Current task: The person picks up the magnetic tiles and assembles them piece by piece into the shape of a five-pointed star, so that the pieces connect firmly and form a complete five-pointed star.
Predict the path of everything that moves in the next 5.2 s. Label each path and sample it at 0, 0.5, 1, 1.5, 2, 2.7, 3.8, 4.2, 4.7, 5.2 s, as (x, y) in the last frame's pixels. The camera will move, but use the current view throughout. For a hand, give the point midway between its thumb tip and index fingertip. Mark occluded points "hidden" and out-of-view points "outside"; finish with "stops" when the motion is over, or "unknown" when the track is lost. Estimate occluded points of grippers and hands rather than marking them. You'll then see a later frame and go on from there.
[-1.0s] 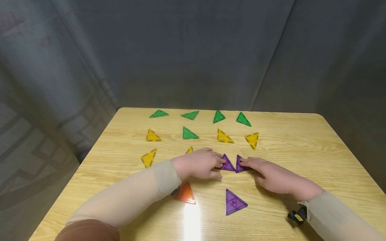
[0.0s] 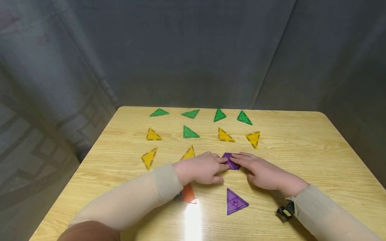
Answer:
purple triangle tile: (235, 159) (234, 157) (235, 158) (238, 159) (238, 159) (238, 160) (238, 165) stops
purple triangle tile: (235, 202) (235, 202) (235, 202) (233, 201) (248, 178) (245, 166) (243, 179) stops
orange triangle tile: (188, 194) (188, 194) (188, 194) (188, 194) (188, 194) (188, 194) (187, 195) (206, 186) (222, 175) (216, 182)
right hand: (242, 166) (240, 164) (241, 166) (240, 215) (255, 189) (252, 174) (251, 174) (251, 177) stops

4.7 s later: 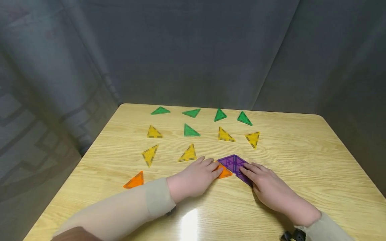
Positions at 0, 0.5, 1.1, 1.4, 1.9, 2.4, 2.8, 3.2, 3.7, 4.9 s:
orange triangle tile: (136, 181) (136, 181) (139, 184) (172, 194) (225, 192) (229, 190) stops
yellow triangle tile: (150, 155) (150, 155) (150, 155) (150, 155) (150, 155) (150, 155) (150, 155) (151, 154) (158, 154) (171, 160)
yellow triangle tile: (189, 154) (189, 154) (189, 154) (189, 154) (189, 154) (189, 154) (189, 154) (189, 154) (182, 155) (179, 160)
left hand: (220, 176) (193, 168) (140, 193) (174, 200) (226, 204) unknown
right hand: (249, 177) (249, 177) (249, 178) (249, 177) (249, 177) (250, 178) (253, 179) (220, 170) (188, 165) (190, 151)

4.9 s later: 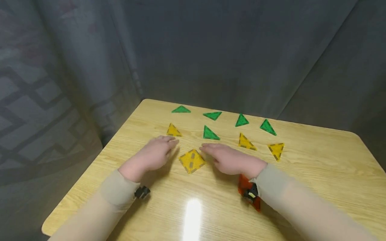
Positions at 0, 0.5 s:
left hand: (177, 147) (173, 136)
right hand: (209, 154) (210, 132)

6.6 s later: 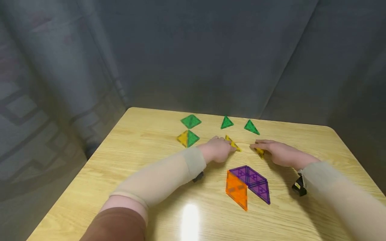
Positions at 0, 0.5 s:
yellow triangle tile: (259, 150) (252, 146)

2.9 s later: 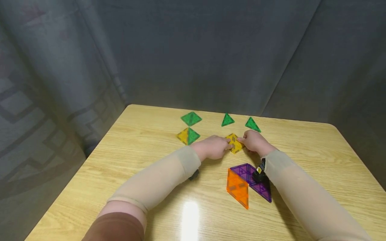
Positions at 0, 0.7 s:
left hand: (233, 149) (231, 138)
right hand: (244, 142) (249, 135)

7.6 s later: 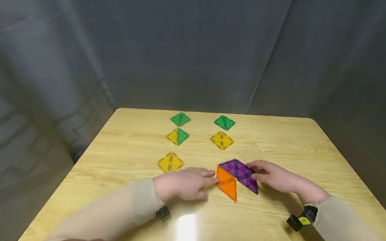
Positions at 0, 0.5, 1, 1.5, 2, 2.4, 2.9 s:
purple triangle tile: (230, 166) (215, 174) (215, 173) stops
purple triangle tile: (242, 170) (226, 181) (223, 180) stops
purple triangle tile: (250, 183) (228, 197) (225, 195) stops
orange triangle tile: (224, 176) (205, 179) (203, 179) stops
orange triangle tile: (230, 188) (205, 194) (202, 196) (202, 194) stops
left hand: (217, 189) (199, 195) (215, 178) (202, 168) (188, 175) (187, 175) (187, 178)
right hand: (252, 172) (242, 184) (243, 176) (248, 179) (247, 180) (248, 180) (247, 177)

